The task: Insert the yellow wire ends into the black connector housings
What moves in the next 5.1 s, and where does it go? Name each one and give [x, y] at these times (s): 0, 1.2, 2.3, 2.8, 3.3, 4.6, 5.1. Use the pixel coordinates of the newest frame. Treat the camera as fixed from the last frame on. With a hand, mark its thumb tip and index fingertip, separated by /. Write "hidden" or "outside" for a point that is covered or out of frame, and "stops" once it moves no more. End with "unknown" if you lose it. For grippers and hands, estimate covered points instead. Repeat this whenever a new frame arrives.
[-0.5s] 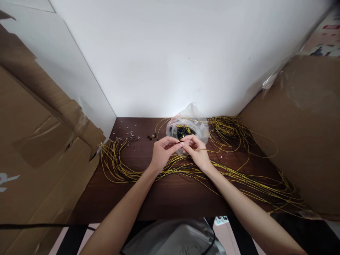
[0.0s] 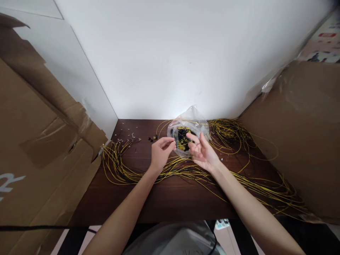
left hand: [177, 143]/[176, 141] [181, 150]/[180, 145] [180, 145]/[180, 143] [179, 145]/[174, 143] [179, 145]/[178, 142] [180, 147]/[181, 146] [180, 148]/[181, 147]
right hand: [200, 133]/[186, 138] [184, 145]/[180, 145] [181, 145]/[180, 144] [183, 144]/[182, 142] [184, 144]/[183, 142] [183, 147]/[184, 147] [183, 147]/[185, 149]

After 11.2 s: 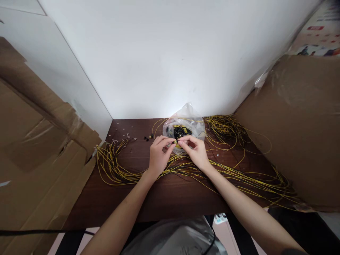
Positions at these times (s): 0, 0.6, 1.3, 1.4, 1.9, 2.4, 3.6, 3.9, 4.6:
yellow wire: [177, 142] [178, 141] [178, 143] [178, 143] [172, 138] [184, 127] [166, 138] [176, 126] [165, 119]
small black and yellow connector housing: [175, 142] [176, 141] [175, 142] [175, 142] [161, 133] [148, 130] [148, 130] [149, 133] hidden
left hand: [175, 145]/[177, 142] [175, 145]/[178, 141] [178, 146]/[178, 138] [178, 146]/[179, 140] [161, 134]/[160, 130] [148, 129]/[148, 133] [148, 127]/[151, 133] [147, 128]/[149, 135] [154, 135]/[152, 141]
right hand: [180, 143]/[178, 142] [179, 142]/[178, 142] [178, 144]/[176, 148] [178, 144]/[176, 148] [180, 143]/[178, 146] [216, 123]/[214, 128] [180, 154]/[173, 149] [199, 123]/[197, 129] unknown

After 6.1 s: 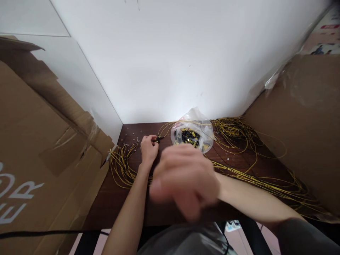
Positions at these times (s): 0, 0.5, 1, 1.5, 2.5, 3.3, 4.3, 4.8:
yellow wire: hidden hidden hidden hidden [152, 140] [177, 137] [178, 138] [177, 142]
left hand: [155, 143]/[157, 138] [141, 142]/[145, 136] [142, 143]/[145, 142] [144, 141]/[146, 139] [150, 139]/[151, 139] [167, 141]/[170, 145] [170, 145]/[169, 151] [171, 143]/[174, 144]

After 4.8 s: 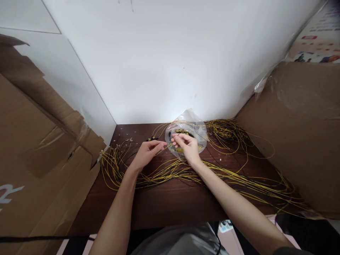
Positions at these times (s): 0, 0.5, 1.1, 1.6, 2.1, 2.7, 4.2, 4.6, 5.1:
yellow wire: [170, 143] [164, 147] [150, 148] [159, 147] [156, 147] [159, 149] [162, 148] stops
left hand: [164, 145]/[167, 145] [163, 145]/[165, 148] [151, 135]/[154, 136] [162, 142]/[165, 144] [146, 133]/[146, 135] [161, 142]/[156, 154] [163, 144]/[164, 147] [164, 146]/[163, 148] [165, 146]/[165, 149]
right hand: [175, 136]/[173, 135] [168, 144]/[168, 136] [157, 160]/[154, 155] [162, 148]/[162, 152] [163, 149]/[160, 157] stops

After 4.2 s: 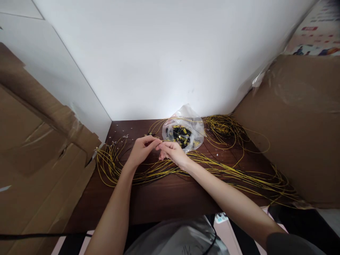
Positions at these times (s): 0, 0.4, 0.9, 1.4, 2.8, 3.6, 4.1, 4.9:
yellow wire: [159, 144] [159, 144] [160, 143] [157, 143] [157, 144] [151, 140] [151, 140] [159, 143]
left hand: [159, 141]/[161, 144] [160, 142]/[159, 145] [162, 142]/[162, 145] [158, 139]/[155, 145] [159, 138]/[158, 143] [147, 131]/[148, 133] [149, 133]/[149, 134] [152, 134]/[156, 135]
right hand: [160, 145]/[157, 150] [159, 146]/[156, 151] [159, 146]/[156, 151] [160, 145]/[156, 149] [160, 145]/[157, 150] [159, 145]/[156, 149] [159, 145]/[156, 149] [179, 128]/[173, 138]

